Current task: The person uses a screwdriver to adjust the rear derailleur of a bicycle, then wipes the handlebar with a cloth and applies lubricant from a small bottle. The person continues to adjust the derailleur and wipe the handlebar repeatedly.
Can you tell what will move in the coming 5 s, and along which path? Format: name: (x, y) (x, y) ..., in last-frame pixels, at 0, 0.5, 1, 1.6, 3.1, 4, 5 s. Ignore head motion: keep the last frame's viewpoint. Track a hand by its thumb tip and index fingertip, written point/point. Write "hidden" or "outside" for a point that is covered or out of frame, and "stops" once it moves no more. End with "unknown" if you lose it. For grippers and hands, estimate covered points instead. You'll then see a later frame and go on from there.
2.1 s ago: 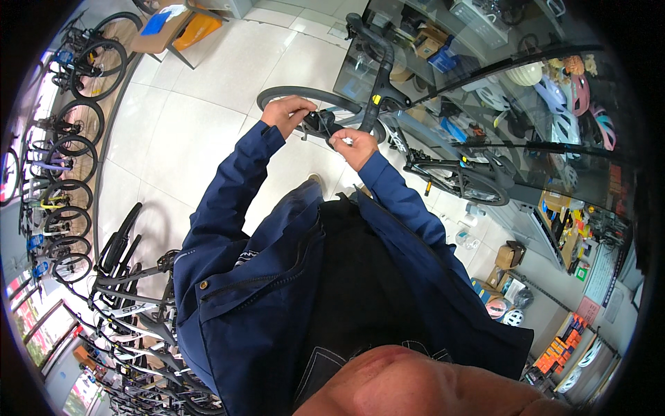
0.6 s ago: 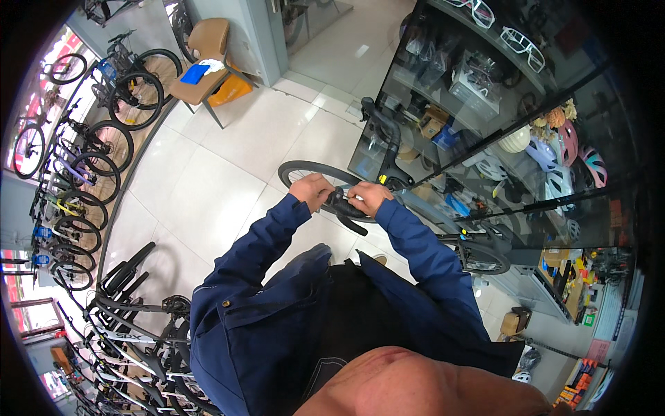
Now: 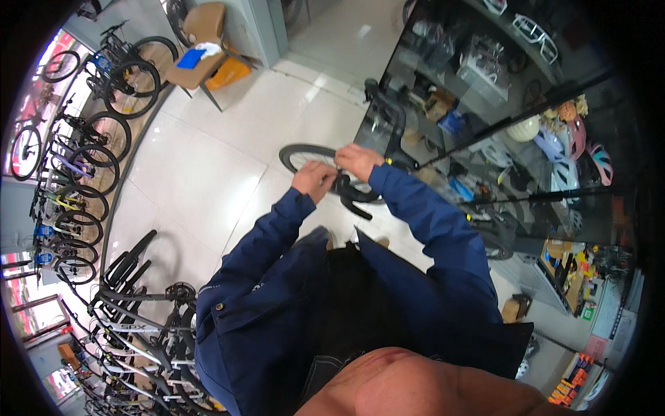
thin metal screwdriver (hex key): hidden hidden hidden hidden (329, 174) (444, 248) (524, 300)
small white cloth: (359, 176) (361, 170) (355, 175) (352, 177) (352, 177) (437, 254) (518, 295)
left hand: (333, 178)/(333, 174) (308, 174)/(306, 167) (308, 177)/(308, 170) (341, 178)/(346, 167) (326, 179)/(327, 171) (419, 240)/(422, 236) (474, 235)/(476, 229)
right hand: (346, 166)/(338, 161) (345, 166)/(350, 167) (340, 171)/(343, 170) (339, 175)/(337, 169) (338, 175)/(335, 170) (436, 245)/(433, 242) (526, 295)/(524, 293)

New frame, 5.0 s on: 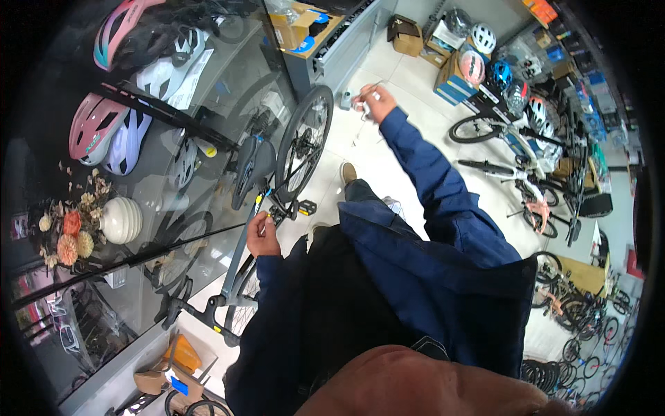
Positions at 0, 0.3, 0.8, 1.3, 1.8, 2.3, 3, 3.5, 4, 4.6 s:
small white cloth: (362, 105) (360, 101) (358, 98) (356, 95) hidden hidden (224, 241) (202, 359) (219, 373) (221, 375)
small silver cylindrical oil bottle (funnel cup): (346, 99) (346, 99) (346, 99) (346, 99) (347, 100) (354, 94) (220, 240) (204, 361) (225, 374) (227, 374)
left hand: (269, 219)/(262, 213) (271, 213)/(266, 211) (313, 197)/(308, 198) (328, 222)/(330, 225) (335, 242)/(333, 244) (323, 249)/(317, 249) (300, 336)/(296, 334) (266, 358)/(265, 362) (240, 364)/(237, 373) (237, 362)/(234, 367)
right hand: (363, 91)/(361, 92) (360, 5)/(364, 7) (347, 8)/(350, 5) (353, 100)/(356, 92) (347, 102)/(348, 97) (353, 96)/(352, 87) (224, 255)/(208, 245) (214, 368)/(201, 366) (230, 378)/(221, 379) (231, 378)/(223, 381)

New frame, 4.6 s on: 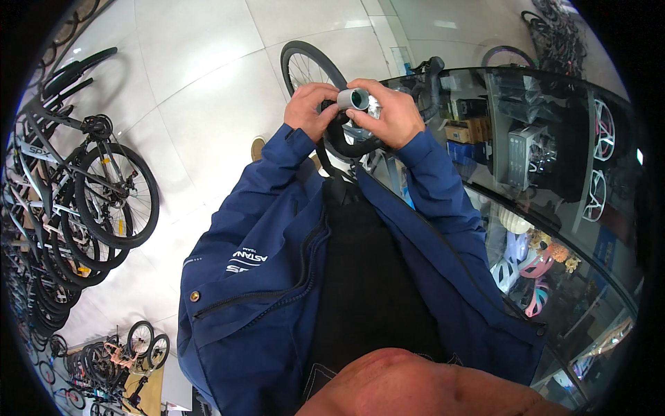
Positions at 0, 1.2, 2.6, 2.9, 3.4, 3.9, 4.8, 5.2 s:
small white cloth: (373, 106) (369, 100) (376, 110) (377, 116) (377, 117) (376, 118) (374, 120) (370, 124)
small silver cylindrical oil bottle (funnel cup): (353, 99) (346, 96) (353, 106) (355, 111) (357, 112) stops
right hand: (352, 112)/(355, 83) (349, 108)/(347, 79) (357, 116)/(354, 88) (359, 121)/(356, 93) (358, 122)/(359, 95) stops

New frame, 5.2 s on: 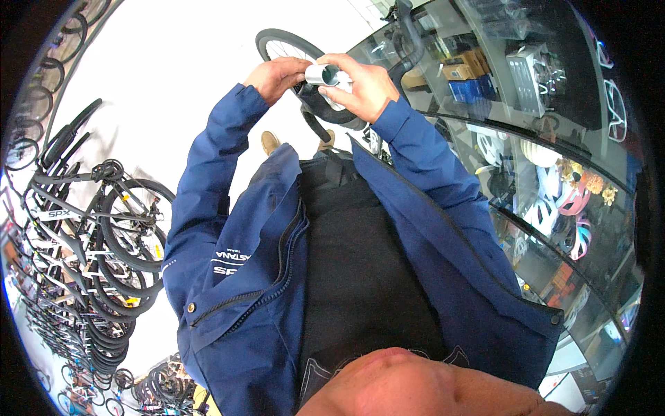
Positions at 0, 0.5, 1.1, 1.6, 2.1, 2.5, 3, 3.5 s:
small white cloth: (343, 84) (343, 82) (348, 83) (348, 86) (350, 90) (378, 102) (390, 88) (340, 57)
left hand: (303, 79)/(312, 66) (304, 79)/(313, 63) (308, 81)/(314, 70) (308, 81)/(316, 73) (307, 82)/(312, 71) (310, 79)/(316, 68) (269, 100)/(269, 93) (283, 100)/(283, 92)
right hand: (324, 90)/(324, 60) (323, 89)/(324, 59) (328, 91)/(330, 63) (325, 94)/(333, 60) (327, 98)/(336, 63) (351, 104)/(373, 75) (390, 90)/(389, 75) (341, 63)/(331, 55)

